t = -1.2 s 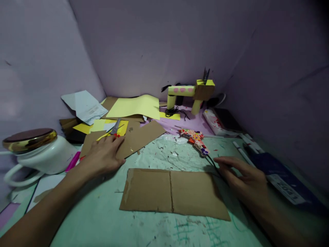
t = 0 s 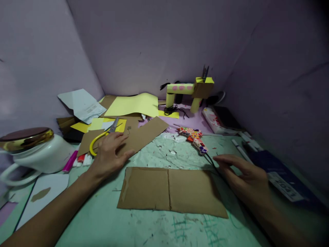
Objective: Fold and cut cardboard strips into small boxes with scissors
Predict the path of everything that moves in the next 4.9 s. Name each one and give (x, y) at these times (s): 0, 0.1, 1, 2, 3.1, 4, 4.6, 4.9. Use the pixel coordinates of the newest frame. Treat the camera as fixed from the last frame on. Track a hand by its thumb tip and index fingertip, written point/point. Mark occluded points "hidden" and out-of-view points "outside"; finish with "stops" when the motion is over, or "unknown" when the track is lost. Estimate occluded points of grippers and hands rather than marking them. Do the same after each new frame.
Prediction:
creased brown cardboard strip with green printed back: (169, 190) (169, 190) (169, 190) (171, 195) (173, 184) (163, 173) (171, 203) (171, 205)
left hand: (132, 148)/(129, 137) (128, 145)/(128, 138) (163, 197)/(168, 172) (145, 175)/(155, 168) (146, 178)/(152, 160) (137, 173)/(140, 174) (149, 235)/(159, 230) (158, 209)/(167, 189)
right hand: (220, 163)/(215, 160) (221, 163)/(215, 160) (175, 195)/(171, 170) (197, 189)/(187, 173) (200, 189)/(197, 171) (210, 176)/(209, 181) outside/(185, 231) (191, 217)/(176, 201)

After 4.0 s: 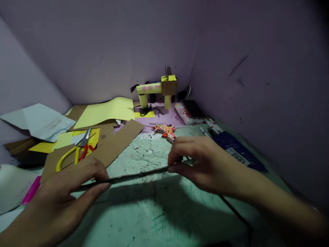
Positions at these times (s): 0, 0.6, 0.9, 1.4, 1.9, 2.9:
creased brown cardboard strip with green printed back: (138, 176) (155, 201) (156, 202) (155, 200) stops
left hand: (105, 184)/(108, 184) (129, 240)/(140, 232) (139, 211)/(146, 189) (144, 211)/(150, 188) (140, 214)/(144, 181) (111, 157)/(103, 144)
right hand: (172, 168)/(171, 172) (165, 236)/(161, 223) (166, 208)/(152, 198) (166, 206)/(153, 205) (167, 206)/(153, 206) (177, 159)/(167, 156)

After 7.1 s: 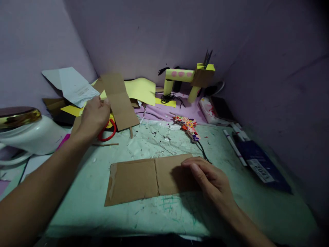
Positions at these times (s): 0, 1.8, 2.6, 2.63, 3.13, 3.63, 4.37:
creased brown cardboard strip with green printed back: (157, 177) (175, 129) (163, 136) (163, 136) (164, 146) (161, 141) (160, 190)
left hand: (112, 100)/(119, 110) (104, 99)/(55, 43) (162, 138)/(160, 136) (162, 138)/(160, 136) (167, 148)/(166, 145) (168, 143)/(166, 141) (92, 158)/(97, 154)
right hand: (192, 166)/(183, 167) (195, 131)/(190, 131) (182, 142)/(176, 128) (183, 141)/(178, 126) (180, 145)/(186, 124) (182, 152)/(179, 127) (196, 159)/(186, 143)

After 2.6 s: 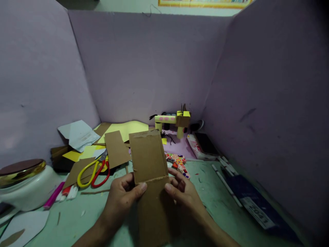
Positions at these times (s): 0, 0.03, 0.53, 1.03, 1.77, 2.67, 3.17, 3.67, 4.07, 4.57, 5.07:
creased brown cardboard strip with green printed back: (152, 180) (152, 180) (154, 190) (151, 185) outside stops
left hand: (149, 184)/(149, 180) (149, 184)/(149, 180) (155, 194)/(156, 189) (154, 189)/(155, 185) (85, 210)/(90, 205) outside/(153, 236) outside/(155, 233) outside/(152, 232) outside/(149, 229) outside outside
right hand: (166, 186)/(164, 170) (167, 185)/(166, 168) (166, 189)/(172, 166) (165, 197)/(166, 169) (186, 204)/(174, 186) outside outside outside outside outside outside

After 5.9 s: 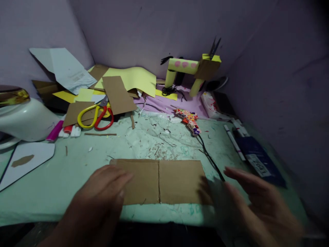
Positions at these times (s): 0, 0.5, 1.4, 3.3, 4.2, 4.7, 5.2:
creased brown cardboard strip with green printed back: (159, 180) (159, 180) (159, 180) (174, 128) (161, 137) stops
plain brown cardboard strip: (118, 93) (118, 93) (118, 93) hidden (162, 135) (163, 136) (160, 137)
left hand: (120, 192)/(133, 175) (112, 167)/(114, 159) (111, 166)/(114, 160) unknown

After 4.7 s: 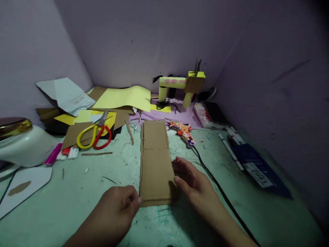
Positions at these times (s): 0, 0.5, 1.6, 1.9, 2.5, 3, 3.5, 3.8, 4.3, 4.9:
creased brown cardboard strip with green printed back: (155, 153) (155, 153) (155, 156) (154, 156) (160, 163) (159, 165) stops
plain brown cardboard strip: (156, 152) (154, 153) (155, 155) (155, 155) (162, 162) (162, 164) (161, 166) (161, 166) (158, 167) (152, 166)
left hand: (144, 198)/(135, 211) (144, 193)/(136, 205) (146, 192)/(137, 203) (146, 193)/(136, 202) (145, 215)/(133, 223) (144, 170)/(142, 177) (151, 167)/(149, 175) (152, 167)/(150, 175) (155, 165)/(153, 170) (150, 163)/(150, 155)
right hand: (174, 176)/(172, 159) (172, 183)/(168, 160) (173, 191)/(170, 164) (173, 190)/(170, 164) (162, 162)/(155, 158) (159, 168)/(153, 163) (157, 169)/(151, 163) (157, 170)/(152, 164) (155, 171)/(149, 165) (181, 209)/(153, 176)

